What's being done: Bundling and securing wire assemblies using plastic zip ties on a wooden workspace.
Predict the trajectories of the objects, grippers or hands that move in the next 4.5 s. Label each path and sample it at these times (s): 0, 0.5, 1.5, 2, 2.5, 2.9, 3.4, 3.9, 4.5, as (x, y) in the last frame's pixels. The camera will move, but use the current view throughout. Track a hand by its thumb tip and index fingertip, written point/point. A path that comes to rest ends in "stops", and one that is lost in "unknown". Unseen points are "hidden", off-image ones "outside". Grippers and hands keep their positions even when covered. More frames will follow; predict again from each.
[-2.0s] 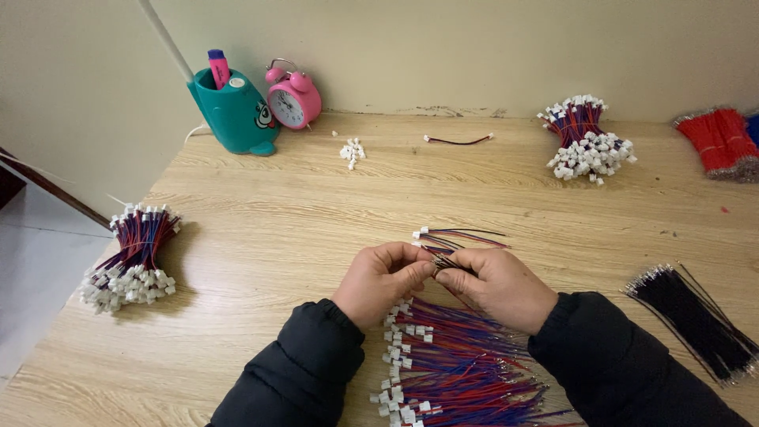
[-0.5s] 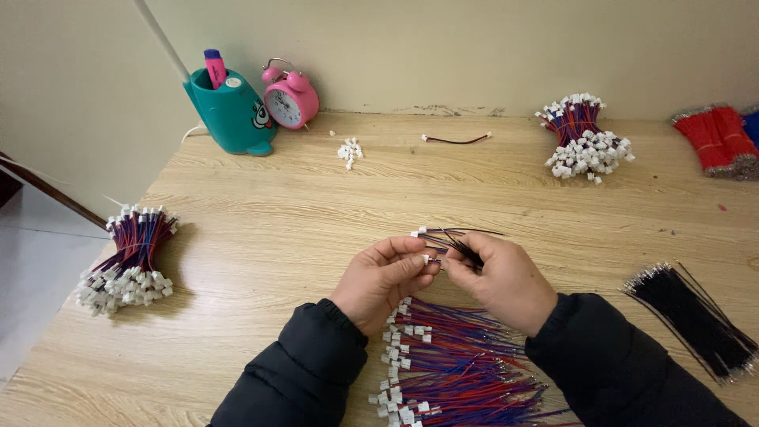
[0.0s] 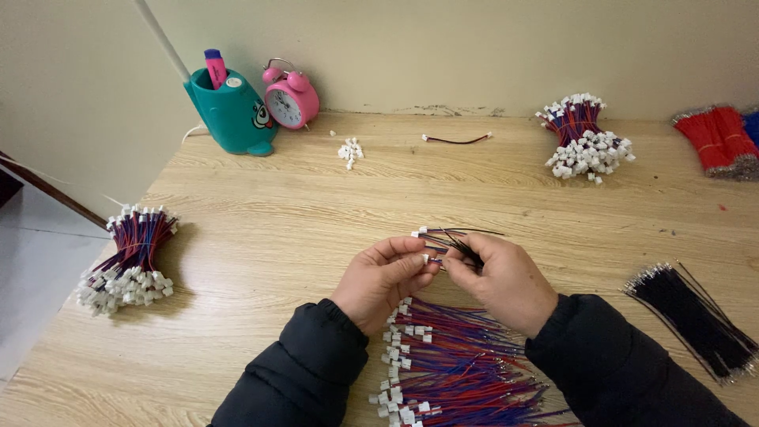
small bunch of black wires: (467, 253) (468, 252) (464, 252) (466, 252) (464, 253) (464, 253) (459, 254) (458, 255) (449, 252)
left hand: (423, 258)/(425, 245) (426, 261)/(427, 246) (426, 261)/(427, 246) (429, 260)/(430, 246) (426, 260)/(428, 247) (428, 260)/(429, 246) (430, 261)/(432, 249) (429, 261)/(429, 247) (411, 288)/(410, 271)

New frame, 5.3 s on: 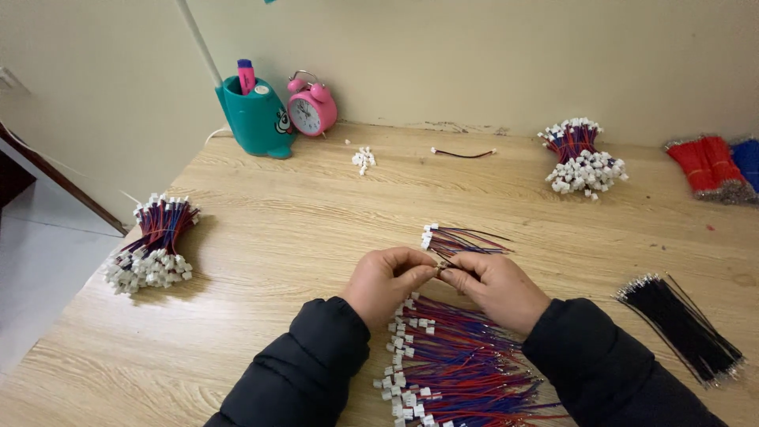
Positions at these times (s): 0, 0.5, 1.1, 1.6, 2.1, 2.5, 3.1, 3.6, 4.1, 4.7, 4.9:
small bunch of black wires: (452, 264) (465, 260) (471, 260) (472, 262) (468, 264) (468, 264) (473, 237) (451, 281) (451, 275) (444, 263) (443, 264)
red and blue wire assembly with white connector: (440, 274) (439, 274) (436, 266) (437, 266) (438, 268) (440, 268) (453, 258) (444, 270) hidden hidden hidden
red and blue wire assembly with white connector: hidden hidden hidden hidden hidden hidden (455, 296) (434, 297) (437, 285) (439, 277) (439, 278)
left hand: (432, 268)/(435, 262) (429, 263)/(431, 264) (424, 262)/(426, 250) (424, 264)/(425, 251) (425, 263)/(426, 251) (429, 265)/(429, 251) (428, 264)/(429, 242) (419, 296)/(420, 285) (421, 295)/(426, 277) (429, 274)/(432, 265) (431, 272)/(432, 264)
right hand: (446, 272)/(447, 281) (447, 267)/(445, 269) (448, 268)/(448, 267) (455, 267)/(451, 267) (451, 266)/(453, 271) (449, 264)/(455, 273) (468, 239)/(462, 241) (450, 297)/(447, 285) (451, 287)/(458, 284) (451, 272)/(446, 274) (451, 275)/(445, 274)

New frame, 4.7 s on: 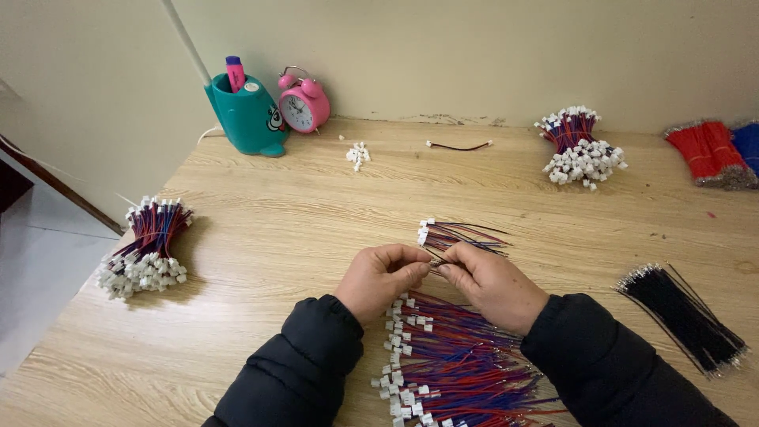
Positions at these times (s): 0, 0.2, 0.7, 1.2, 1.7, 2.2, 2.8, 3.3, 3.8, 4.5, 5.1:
small bunch of black wires: (441, 259) (440, 259) (466, 258) (467, 258) (467, 259) (465, 259) (464, 258) (463, 258) (461, 259) (460, 260) (464, 234)
left hand: (427, 270)/(430, 261) (428, 268)/(430, 260) (426, 264)/(428, 254) (421, 263)/(425, 252) (422, 261)/(425, 251) (425, 262)/(427, 251) (423, 263)/(427, 252) (428, 263)/(430, 251) (427, 262)/(429, 250) (429, 263)/(432, 253) (412, 257)/(420, 240)
right hand: (448, 268)/(443, 269) (448, 271)/(442, 270) (445, 268)/(444, 265) (446, 269)/(446, 265) (447, 262)/(448, 267) (449, 261)/(448, 267) (447, 264)/(449, 266) (445, 264)/(449, 269) (444, 263)/(451, 268) (442, 264)/(450, 270) (459, 241)/(457, 236)

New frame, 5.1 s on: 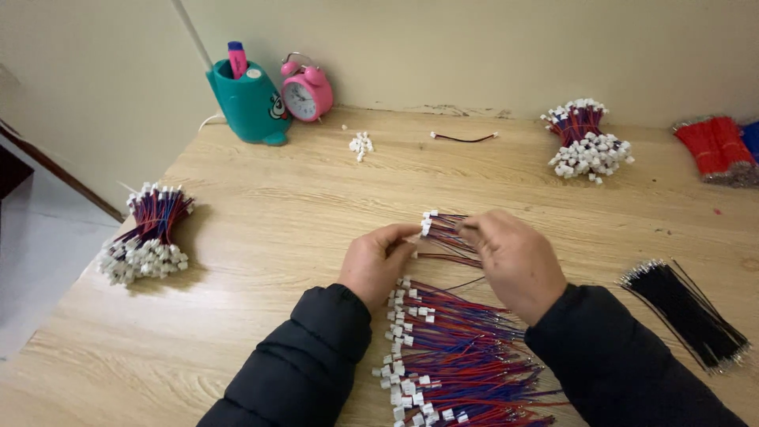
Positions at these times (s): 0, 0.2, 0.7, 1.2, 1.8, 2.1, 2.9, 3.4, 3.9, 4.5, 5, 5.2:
small bunch of black wires: (468, 225) (448, 274) (446, 273) (439, 260) (439, 252) (436, 253) (463, 250) (465, 249) (465, 249) (462, 252) (450, 249) (445, 275)
red and blue wire assembly with white connector: hidden hidden (430, 285) (435, 286) (439, 272) (438, 272) (437, 256) (436, 253) (438, 253) (439, 257) (434, 250) (444, 254)
left hand: (415, 248)/(423, 231) (410, 255)/(416, 241) (422, 275)/(423, 264) (418, 282)/(417, 274) (425, 265)/(429, 257) (428, 264)/(430, 258) (430, 255)/(428, 243) (426, 249)/(421, 234) (429, 253)/(425, 238) (438, 255)/(432, 237) (415, 252)/(415, 237) (414, 268)/(417, 256)
right hand: (464, 232)/(461, 228) (444, 287)/(446, 275) (444, 287)/(451, 285) (452, 270)/(448, 272) (450, 260)/(442, 265) (447, 261)/(440, 266) (447, 259)/(446, 257) (449, 255)/(445, 258) (449, 257)/(448, 255) (443, 257)/(445, 258) (444, 254)/(440, 255) (441, 295)/(447, 283)

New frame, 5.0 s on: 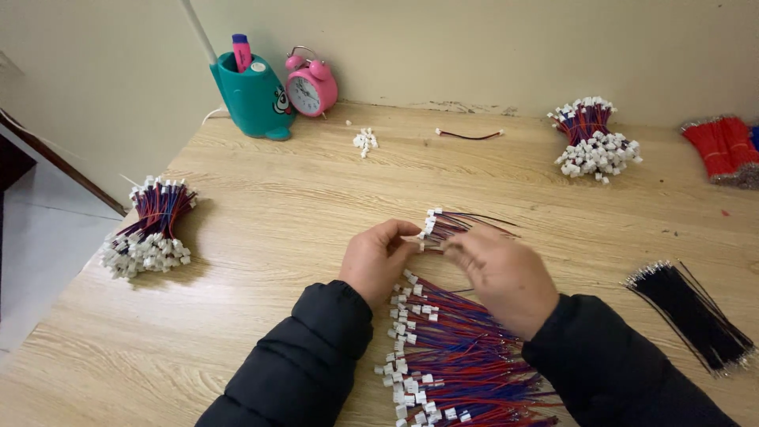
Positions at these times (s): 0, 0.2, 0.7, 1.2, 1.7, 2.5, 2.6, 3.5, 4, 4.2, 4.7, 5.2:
small bunch of black wires: (455, 247) (449, 273) (449, 266) (467, 232) (449, 248) (447, 256) (464, 251) (473, 246) (475, 245) (475, 243) stops
red and blue wire assembly with white connector: hidden (437, 286) (438, 277) (453, 283) (446, 267) (446, 272) (447, 274) (441, 253) (442, 253) (443, 253) (442, 252) (448, 244)
left hand: (419, 249)/(419, 234) (418, 266)/(421, 254) (422, 286)/(429, 265) (423, 279)/(430, 267) (428, 251)/(432, 242) (436, 257)/(436, 250) (434, 256)/(434, 249) (428, 249)/(435, 236) (427, 249)/(434, 235) (430, 251)/(436, 236) (435, 250)/(438, 236) (424, 242)/(429, 227)
right hand: (449, 252)/(445, 253) (445, 293)/(451, 281) (450, 278)/(457, 279) (465, 242)/(461, 248) (456, 254)/(448, 258) (451, 260)/(439, 261) (453, 254)/(443, 252) (451, 254)/(451, 253) (452, 254)/(453, 255) (453, 254)/(456, 254) (450, 255)/(456, 258) (454, 246)/(454, 246)

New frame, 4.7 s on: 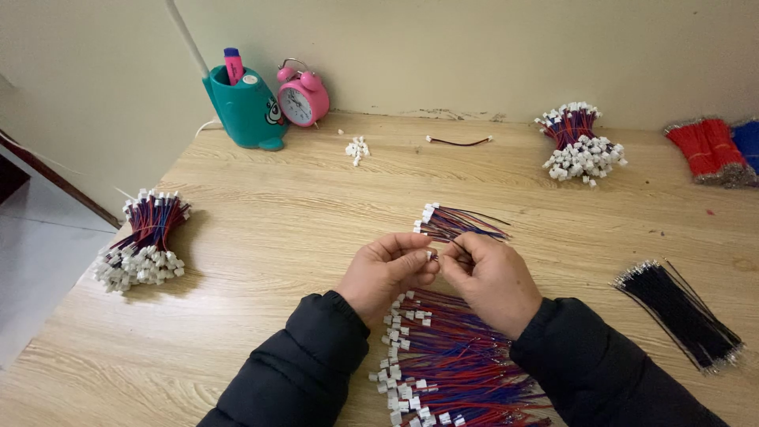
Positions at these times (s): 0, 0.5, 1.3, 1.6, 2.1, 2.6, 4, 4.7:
small bunch of black wires: (463, 251) (461, 246) (448, 247) (434, 258) (436, 262) (455, 254) stops
red and blue wire assembly with white connector: hidden (432, 292) (428, 289) (431, 284) (429, 273) (430, 258) stops
left hand: (427, 255)/(430, 242) (416, 248)/(421, 233) (387, 279)/(395, 273) (393, 272)/(400, 268) (426, 264)/(427, 258) (415, 255)/(423, 246) stops
right hand: (441, 260)/(447, 263) (445, 251)/(446, 251) (442, 252)/(443, 258) (437, 265)/(437, 265) (435, 266)/(430, 264) (442, 259)/(436, 258) (441, 262)/(443, 264) (441, 263)/(445, 266)

